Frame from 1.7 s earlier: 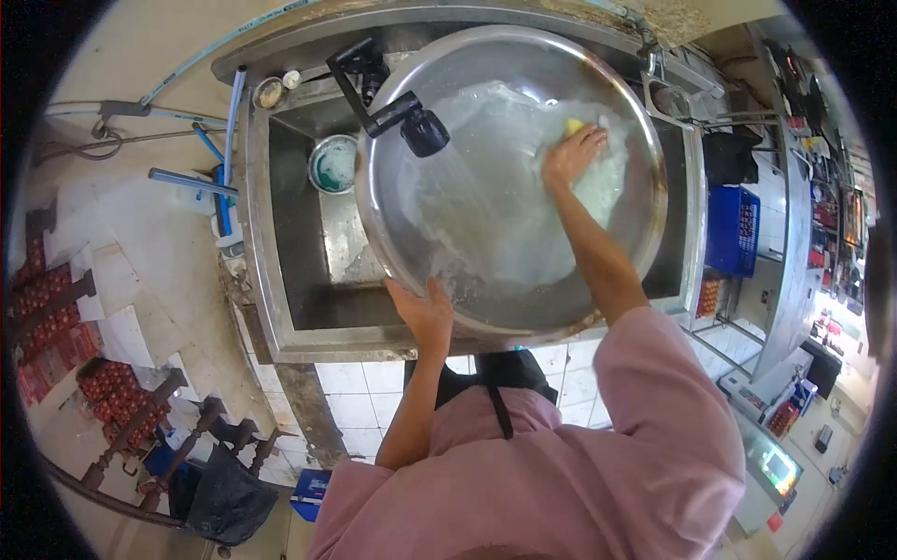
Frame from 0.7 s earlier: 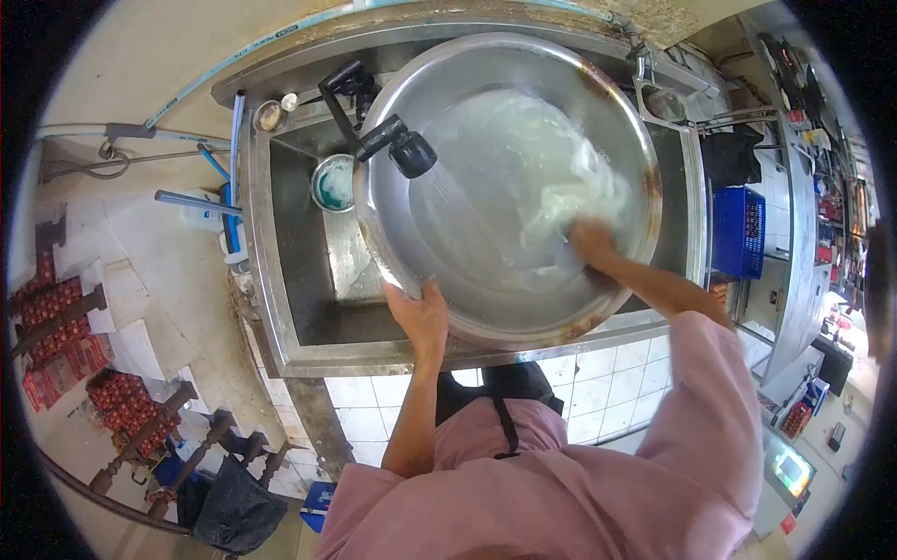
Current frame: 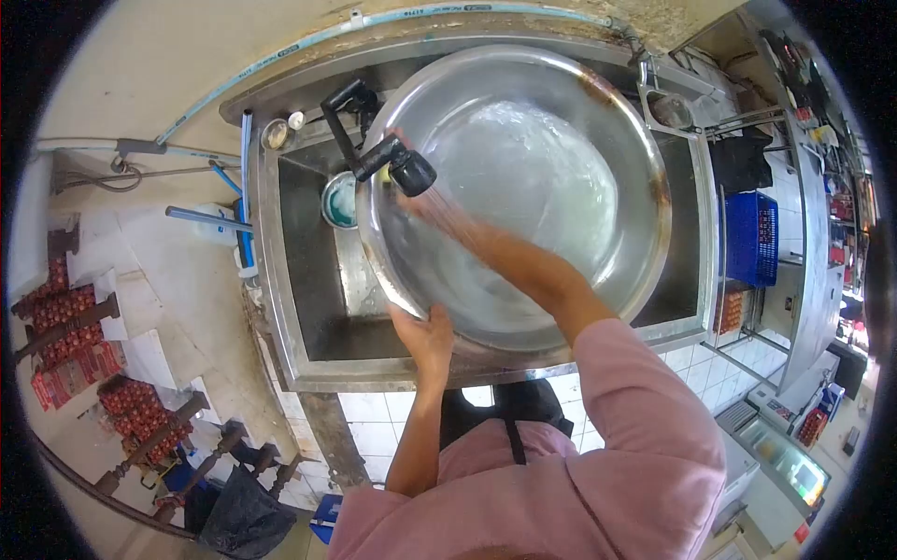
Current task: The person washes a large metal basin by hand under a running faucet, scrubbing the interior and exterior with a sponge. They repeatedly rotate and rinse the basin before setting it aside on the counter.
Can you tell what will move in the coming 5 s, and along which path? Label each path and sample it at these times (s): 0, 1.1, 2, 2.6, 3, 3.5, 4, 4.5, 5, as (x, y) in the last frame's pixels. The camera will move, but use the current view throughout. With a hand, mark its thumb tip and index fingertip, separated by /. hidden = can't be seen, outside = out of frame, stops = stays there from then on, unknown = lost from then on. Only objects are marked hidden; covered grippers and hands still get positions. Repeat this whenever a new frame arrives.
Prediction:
large metal basin: (513, 197) (513, 210) (511, 225) (505, 241) (499, 235) (494, 235) (501, 225) (494, 239) (475, 247)
yellow and green sponge: (391, 179) (559, 67) (644, 220) (447, 336) (447, 308) (564, 179) (450, 265) (548, 195) (364, 198)
left hand: (434, 307)/(402, 283) (435, 317)/(402, 300) (433, 317)/(398, 306) (420, 316)/(406, 308) (419, 321)/(405, 312) (436, 328)/(407, 316) (428, 322)/(400, 313) stops
right hand: (387, 184)/(372, 158) (573, 78)/(572, 55) (659, 247)/(648, 220) (463, 371)/(456, 343) (452, 339)/(448, 326) (551, 198)/(553, 180) (452, 288)/(432, 272) (511, 211)/(509, 209) (303, 217)/(303, 218)

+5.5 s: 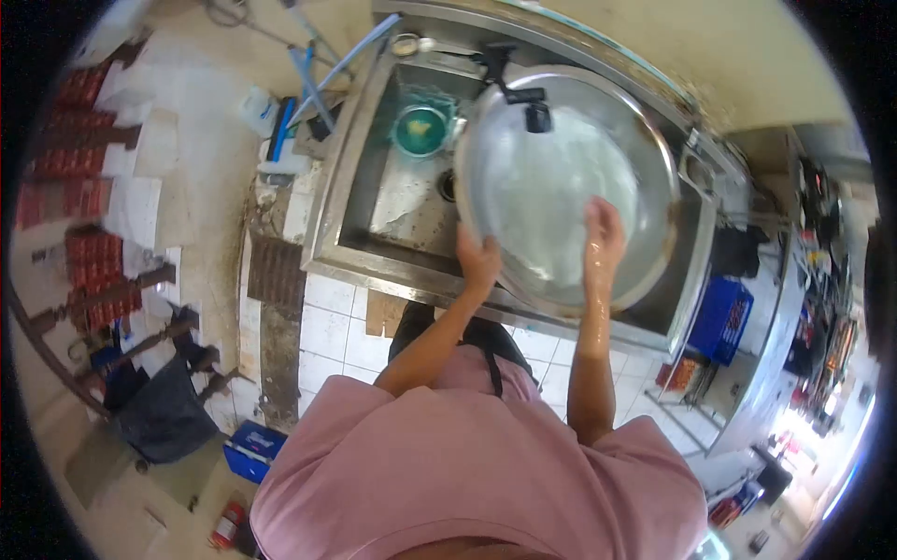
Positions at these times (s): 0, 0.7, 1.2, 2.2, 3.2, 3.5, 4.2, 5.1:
large metal basin: (565, 189) (588, 226) (575, 240) (564, 244) (554, 224) (570, 226) (574, 239) (571, 238)
left hand: (489, 237)/(470, 221) (483, 258)/(450, 226) (465, 278)/(452, 250) (451, 251)/(435, 229) (482, 254)/(476, 218) (573, 294)/(595, 281) (506, 318)/(499, 283) (515, 316)/(503, 277)
right hand: (590, 209)/(596, 201) (670, 280)/(685, 273) (682, 244)/(693, 224) (663, 322)/(676, 312) (624, 293)/(636, 301) (631, 295)/(640, 300) (638, 301)/(645, 306) (635, 306)/(643, 311)

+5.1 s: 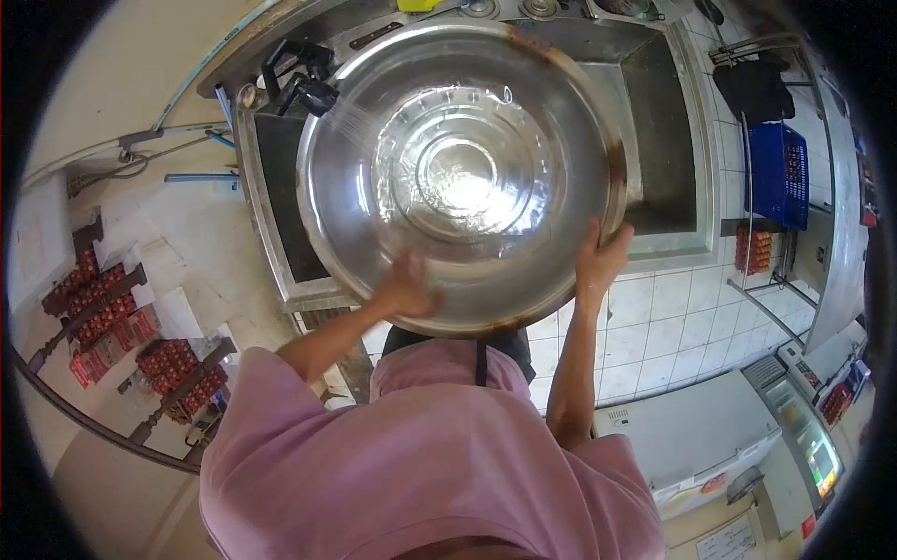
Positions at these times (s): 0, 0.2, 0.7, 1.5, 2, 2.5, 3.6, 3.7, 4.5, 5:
large metal basin: (461, 178) (461, 183) (463, 178) (439, 190) (440, 191) (442, 184) (423, 187) (424, 190) (444, 177) (437, 176)
left hand: (444, 290)/(425, 251) (515, 320)/(535, 295) (404, 136)/(404, 111) (453, 131)/(454, 108) (455, 315)/(462, 290) (426, 130)/(421, 102) (340, 225)/(332, 194) (358, 280)/(349, 251) (401, 118)/(405, 89) (484, 303)/(500, 277)
right hand: (597, 221)/(614, 222) (597, 227)/(615, 228) (597, 233)/(615, 235) (577, 230)/(598, 227) (576, 230)/(594, 232) (575, 232)/(591, 237) (558, 231)/(576, 229) (557, 232)/(575, 231) (569, 245)/(582, 252) (568, 234)/(583, 241)

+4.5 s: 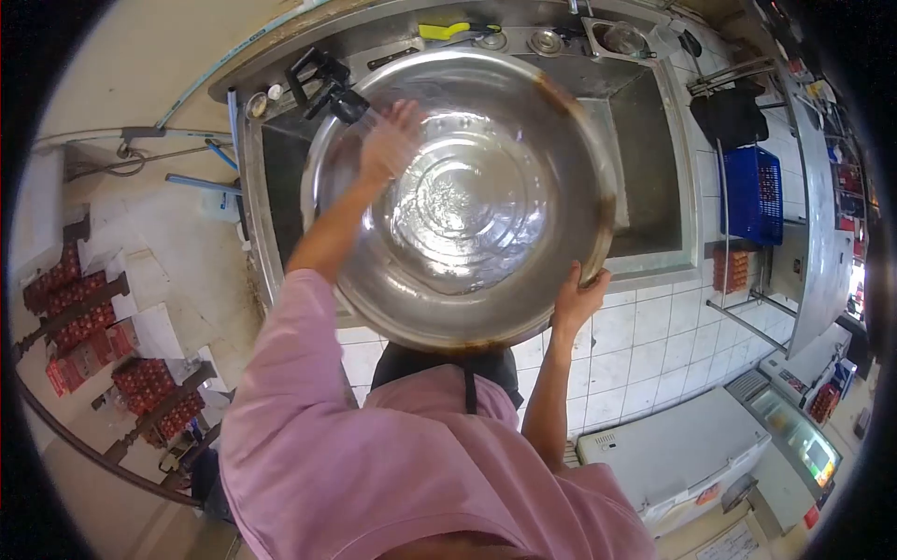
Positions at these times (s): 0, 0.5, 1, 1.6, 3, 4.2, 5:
large metal basin: (460, 197) (455, 195) (460, 193) (469, 184) (495, 224) (364, 269) (350, 256)
left hand: (415, 140)/(421, 113) (493, 321)/(508, 296) (451, 139)/(451, 112) (371, 265)/(352, 250) (416, 228)/(412, 220) (260, 324)/(241, 316) (270, 312)/(248, 307)
right hand: (577, 262)/(588, 268) (576, 251)/(589, 257) (577, 256)/(587, 261) (564, 268)/(586, 263) (507, 474)/(538, 479) (445, 204)/(451, 181) (383, 273)/(370, 254)

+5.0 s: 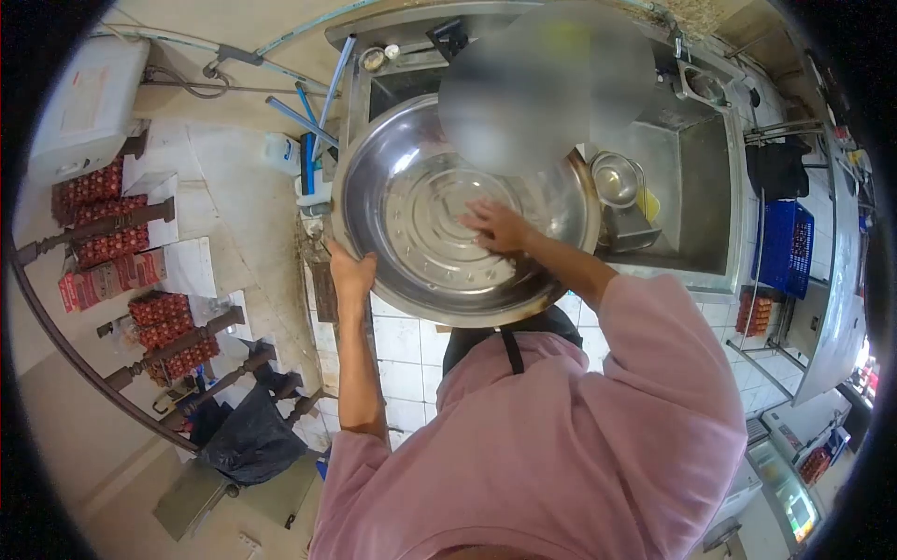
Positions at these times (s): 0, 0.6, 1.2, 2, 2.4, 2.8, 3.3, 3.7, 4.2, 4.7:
large metal basin: (464, 213) (479, 223) (655, 207) (840, 277) (742, 227) (731, 249) (694, 258) (708, 304) (708, 320) (738, 502)
black faucet with lever: (447, 39) (447, 39) (447, 39) (447, 39) (447, 39) (447, 39) (474, 47) (472, 57) stops
left hand: (368, 249)/(342, 240) (379, 257)/(364, 249) (538, 202)/(537, 204) (472, 132)/(481, 134) (421, 77)/(439, 77) (410, 64)/(433, 75) (413, 41)/(458, 58) (446, 86)/(468, 93) (456, 190)/(462, 194) (596, 341)/(594, 336)
right hand: (478, 240)/(469, 219) (599, 199)/(609, 184) (736, 299)/(762, 282) (836, 423)/(830, 450) (740, 330)/(749, 342) (704, 350)/(711, 362) (666, 362)/(670, 379) (658, 390)/(662, 404) (660, 422)/(657, 440) (678, 495)/(673, 507)

